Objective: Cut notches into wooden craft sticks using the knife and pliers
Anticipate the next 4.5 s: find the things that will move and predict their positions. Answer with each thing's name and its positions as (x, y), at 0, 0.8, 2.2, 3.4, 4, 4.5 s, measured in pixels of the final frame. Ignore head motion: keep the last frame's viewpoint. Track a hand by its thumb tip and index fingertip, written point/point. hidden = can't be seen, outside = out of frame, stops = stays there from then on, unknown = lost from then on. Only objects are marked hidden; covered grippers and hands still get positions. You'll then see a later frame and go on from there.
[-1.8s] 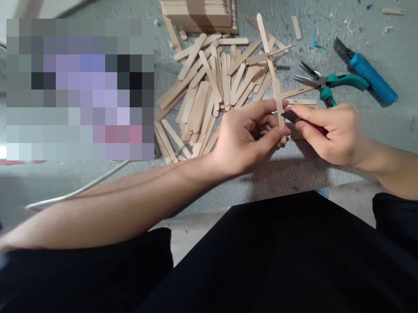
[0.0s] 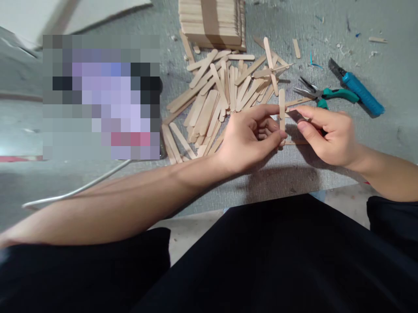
notched wooden craft stick: (282, 116) (279, 136) (279, 137) (279, 141) stops
pink-handled knife: (301, 119) (302, 131) (294, 138) (292, 141) (292, 141) (289, 145)
left hand: (289, 137)/(284, 116) (283, 142)/(285, 116) (279, 126)/(268, 139) (279, 128)/(263, 141) (282, 129)/(262, 141) (287, 138)/(265, 142)
right hand: (300, 125)/(283, 115) (291, 140)/(312, 145) (296, 138)/(301, 145) (292, 145)/(313, 150) (293, 146)/(314, 151) (293, 151)/(298, 156)

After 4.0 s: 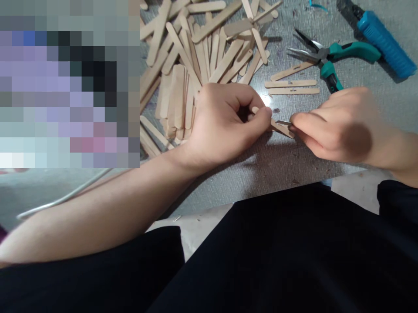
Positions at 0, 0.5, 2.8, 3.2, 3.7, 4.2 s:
notched wooden craft stick: (276, 125) (277, 128) (280, 87) (289, 106) (285, 102) (280, 98)
pink-handled knife: (292, 124) (289, 129) hidden (301, 107) (298, 111) (299, 111)
left hand: (277, 109)/(255, 127) (285, 122)/(259, 128) (253, 72)/(260, 115) (294, 129)/(290, 136) (288, 126)/(289, 126) (286, 124)/(286, 122)
right hand: (294, 131)/(319, 136) (294, 137)/(301, 141) unknown

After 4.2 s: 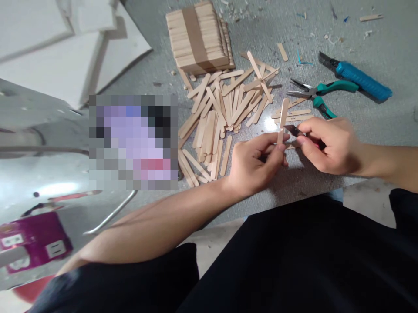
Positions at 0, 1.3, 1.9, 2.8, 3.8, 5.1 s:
notched wooden craft stick: (282, 124) (289, 128) (292, 129) (289, 125) (282, 135) (279, 142)
pink-handled knife: (297, 132) (296, 135) (297, 137) hidden (292, 146) (294, 144)
left hand: (288, 144)/(289, 141) (285, 143)/(287, 143) (285, 147)/(286, 144) (284, 137)/(287, 143) (289, 145)/(279, 129) (288, 146)/(282, 139)
right hand: (300, 140)/(298, 143) (297, 138)/(296, 145) (296, 140)/(314, 154) unknown

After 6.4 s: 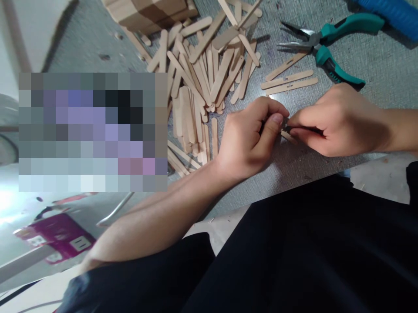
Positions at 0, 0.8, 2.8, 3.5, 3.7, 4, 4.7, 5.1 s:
pink-handled knife: (292, 129) (291, 133) (290, 122) (290, 122) (289, 123) (289, 121) (290, 125) (289, 125)
left hand: (280, 117)/(288, 119) (277, 120)/(293, 117) (278, 110)/(284, 107) (278, 108)/(286, 106) (276, 107)/(288, 105) (277, 107)/(292, 109) (279, 115)/(292, 114) (280, 108)/(286, 108)
right hand: (294, 130)/(311, 140) (290, 136)/(325, 137) (287, 128)/(295, 142) (289, 123)/(308, 136) (295, 128)/(293, 127) (293, 131)/(293, 133) (305, 136)/(305, 142) (288, 130)/(311, 146)

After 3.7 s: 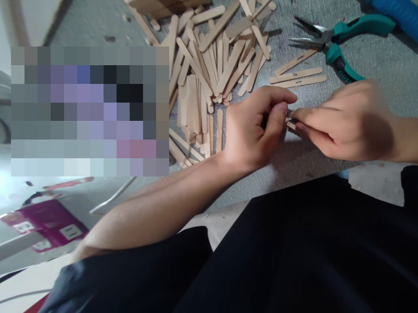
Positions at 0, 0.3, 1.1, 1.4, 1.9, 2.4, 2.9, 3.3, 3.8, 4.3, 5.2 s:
notched wooden craft stick: (289, 124) (291, 127) (292, 131) (289, 128) (287, 123) (279, 101) (283, 103) (283, 101) (286, 100) (289, 99) (278, 118)
pink-handled knife: (294, 119) (295, 117) (295, 122) (295, 121) (294, 116) (300, 109) (302, 111) (300, 115) (302, 111) (303, 110) (303, 124)
left hand: (285, 101)/(295, 101) (286, 101)/(299, 106) (287, 110)/(299, 110) (291, 101)/(294, 104) (278, 105)/(286, 89) (306, 124)/(302, 100) (302, 122)/(297, 110) (297, 129)/(293, 99) (302, 120)/(288, 103) (298, 121)/(293, 95) (305, 146)/(283, 126)
right hand: (300, 124)/(298, 125) (299, 127)/(297, 130) (309, 133)/(309, 140) (294, 126)/(315, 144) (295, 120)/(308, 134) (301, 111)/(301, 119) (302, 115)/(301, 123) (306, 117)/(315, 129) (306, 113)/(307, 124) (308, 114)/(314, 126) (308, 126)/(301, 143)

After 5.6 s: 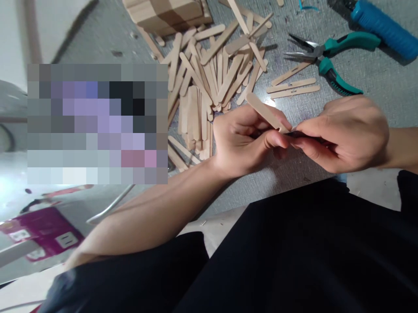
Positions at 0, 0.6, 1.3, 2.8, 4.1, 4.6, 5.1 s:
notched wooden craft stick: (270, 116) (270, 121) (270, 118) (276, 98) (265, 89) (277, 93) (285, 101)
pink-handled knife: (298, 134) (297, 133) (297, 133) (295, 115) (294, 109) (298, 107) (299, 112)
left hand: (294, 141)/(286, 131) (297, 145)/(293, 132) (286, 138)/(280, 128) (291, 122)/(296, 105) (272, 103)/(276, 96) (285, 117)/(284, 98) (287, 129)/(294, 104)
right hand: (297, 138)/(296, 145) (300, 137)/(300, 144) (294, 140)/(303, 145) (288, 122)/(310, 123) (292, 109)/(306, 126) (296, 117)/(302, 117) (295, 122)/(300, 118)

